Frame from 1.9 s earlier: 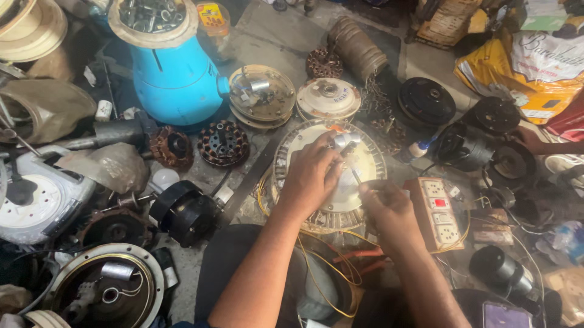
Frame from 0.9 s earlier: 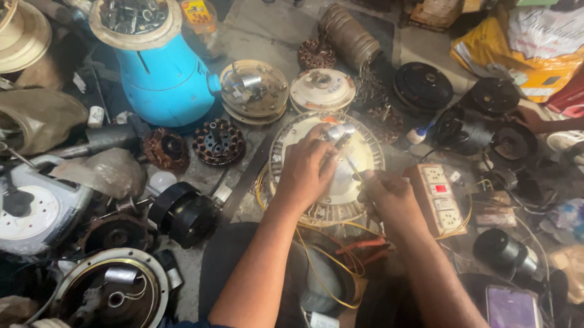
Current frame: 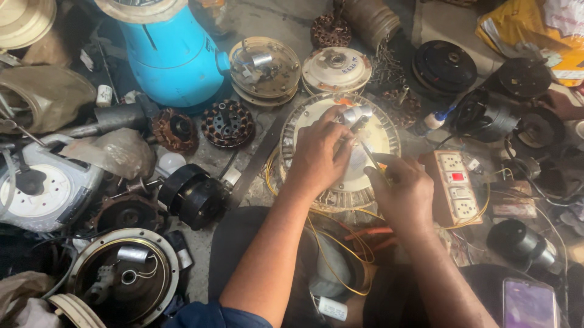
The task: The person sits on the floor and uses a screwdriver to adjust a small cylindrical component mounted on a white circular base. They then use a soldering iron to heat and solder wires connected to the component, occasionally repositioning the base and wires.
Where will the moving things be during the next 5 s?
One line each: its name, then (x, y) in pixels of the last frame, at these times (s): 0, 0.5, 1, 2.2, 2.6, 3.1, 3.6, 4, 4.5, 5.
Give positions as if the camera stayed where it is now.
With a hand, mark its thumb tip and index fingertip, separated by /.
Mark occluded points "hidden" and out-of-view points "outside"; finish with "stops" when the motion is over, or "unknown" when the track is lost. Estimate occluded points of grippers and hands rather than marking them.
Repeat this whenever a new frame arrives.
thin yellow-handled screwdriver: (376, 165) (375, 165) (379, 149) (364, 124) (349, 123) (331, 121) (343, 132) (353, 142) (366, 154) (386, 142)
left hand: (350, 145)/(346, 136) (352, 143)/(349, 134) (339, 142)/(332, 132) (331, 135)/(328, 124) (331, 137)/(327, 130) (328, 131)/(330, 117) (336, 128)/(332, 127) (335, 122)/(334, 134) (342, 125)/(343, 137) (347, 125)/(349, 126)
right hand: (369, 167)/(377, 154) (383, 159)/(369, 161) (358, 152)/(355, 149) (357, 136)/(359, 122) (349, 136)/(348, 131) (343, 130)/(345, 121) (347, 136)/(353, 124) (351, 147)/(357, 132) (347, 147)/(353, 140) (357, 146)/(356, 142)

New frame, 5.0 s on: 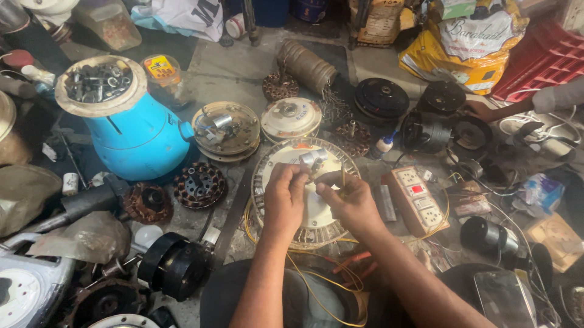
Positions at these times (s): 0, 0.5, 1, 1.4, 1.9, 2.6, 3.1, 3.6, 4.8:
thin yellow-handled screwdriver: (343, 179) (341, 172) (340, 170) (331, 169) (329, 164) (324, 177) (338, 182) (339, 183) (336, 205)
left hand: (305, 172)/(307, 172) (305, 174)/(307, 174) (311, 180)/(309, 175) (310, 180)/(305, 178) (309, 184)/(306, 178) (306, 184)/(304, 177) (306, 181)/(304, 180) (306, 183)/(308, 179) (320, 179)/(312, 175)
right hand: (319, 187)/(318, 183) (317, 184)/(316, 182) (326, 181)/(321, 181) (323, 177)/(325, 181) (318, 180)/(323, 176) (322, 186)/(316, 176) (325, 184)/(326, 172) (326, 185)/(326, 177) (333, 217)/(337, 195)

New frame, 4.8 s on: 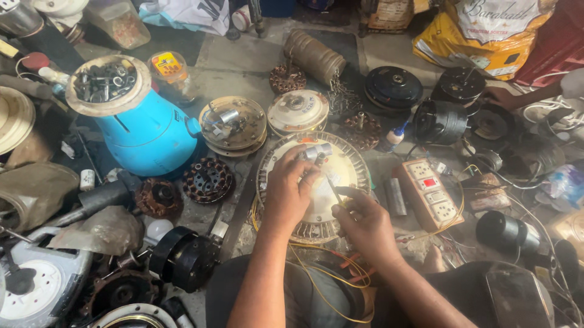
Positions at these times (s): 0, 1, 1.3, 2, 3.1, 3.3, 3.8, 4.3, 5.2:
thin yellow-handled screwdriver: (339, 199) (341, 187) (344, 188) (340, 192) (335, 190) (341, 195) (350, 207) (348, 203) (352, 200)
left hand: (320, 172)/(312, 168) (320, 175)/(314, 168) (318, 176)/(313, 170) (317, 178)/(314, 172) (318, 182)/(310, 174) (318, 181)/(310, 176) (320, 182)/(312, 175) (314, 181)/(312, 175) (331, 185)/(320, 175)
right hand: (335, 211)/(340, 189) (345, 192)/(344, 191) (350, 188)/(345, 190) (344, 192)/(342, 196) (335, 193)/(335, 182) (334, 193)/(335, 180) (335, 184)/(326, 189) (333, 185)/(328, 191) (349, 206)/(352, 191)

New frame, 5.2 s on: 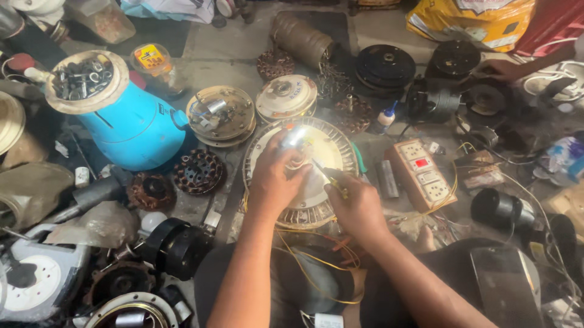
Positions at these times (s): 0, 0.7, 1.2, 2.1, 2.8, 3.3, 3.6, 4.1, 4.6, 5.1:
thin yellow-handled screwdriver: (333, 182) (330, 177) (321, 171) (327, 179) (326, 179) (326, 178) (322, 176) (337, 192) (325, 171) (325, 169)
right hand: (330, 188)/(334, 174) (329, 178)/(332, 167) (328, 174)/(328, 179) (331, 184)/(329, 176) (326, 185)/(327, 175) (328, 184)/(328, 173) (327, 182)/(326, 175) (333, 177)/(321, 179) (330, 180)/(329, 168) (335, 175)/(329, 163)

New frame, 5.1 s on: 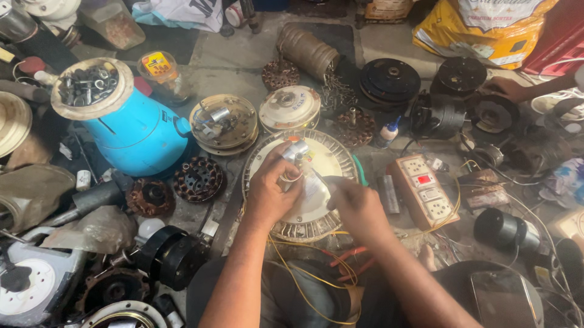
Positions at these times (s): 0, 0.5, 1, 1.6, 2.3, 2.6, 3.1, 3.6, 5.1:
thin yellow-handled screwdriver: (324, 184) (329, 187) (324, 184) (327, 189) (330, 190) (327, 186) (323, 187) (325, 188) (311, 298)
silver cylindrical capacitor: (295, 151) (294, 152) (294, 154) (297, 152) (296, 152) (296, 152) (295, 152) (296, 152) (315, 169)
yellow test lead wires: (312, 275) (312, 275) (312, 275) (312, 275) (312, 275) (312, 275) (312, 275) (312, 275) (276, 297)
left hand: (301, 178)/(292, 176) (301, 177)/(291, 174) (300, 180)/(292, 176) (302, 178)/(293, 174) (301, 179)/(292, 174) (301, 179)/(292, 175) (301, 178)/(293, 175) (301, 179)/(292, 176) (262, 268)/(251, 241)
right hand: (334, 191)/(328, 178) (331, 184)/(330, 187) (329, 185)/(328, 186) (325, 198)/(328, 191) (329, 194)/(332, 183) (330, 192)/(332, 190) (327, 189)/(328, 192) (334, 195)/(331, 192) (295, 316)/(291, 310)

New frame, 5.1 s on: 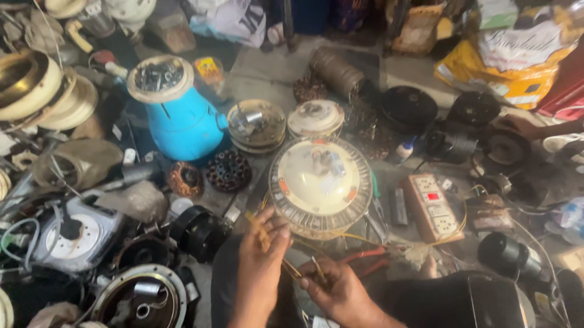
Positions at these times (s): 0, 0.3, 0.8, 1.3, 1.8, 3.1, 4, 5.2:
thin yellow-handled screwdriver: (318, 270) (316, 269) (312, 268) (317, 272) (358, 223) hidden hidden hidden
yellow test lead wires: (287, 264) (305, 267) (285, 277) (314, 242) (352, 265) (348, 245) (308, 274) (303, 267)
left hand: (282, 230)/(274, 209) (299, 251)/(313, 252) (267, 228)/(263, 220) (310, 212)/(324, 225) (336, 239)/(336, 239) (275, 202)/(262, 202) (267, 190)/(263, 186) (273, 187)/(272, 178)
right hand: (303, 283)/(300, 278) (321, 223)/(310, 231) (315, 274)/(301, 265) (322, 279)/(304, 268) (365, 230)/(355, 211) (437, 172)/(438, 157) (416, 152)/(411, 137) (332, 158)/(337, 161)

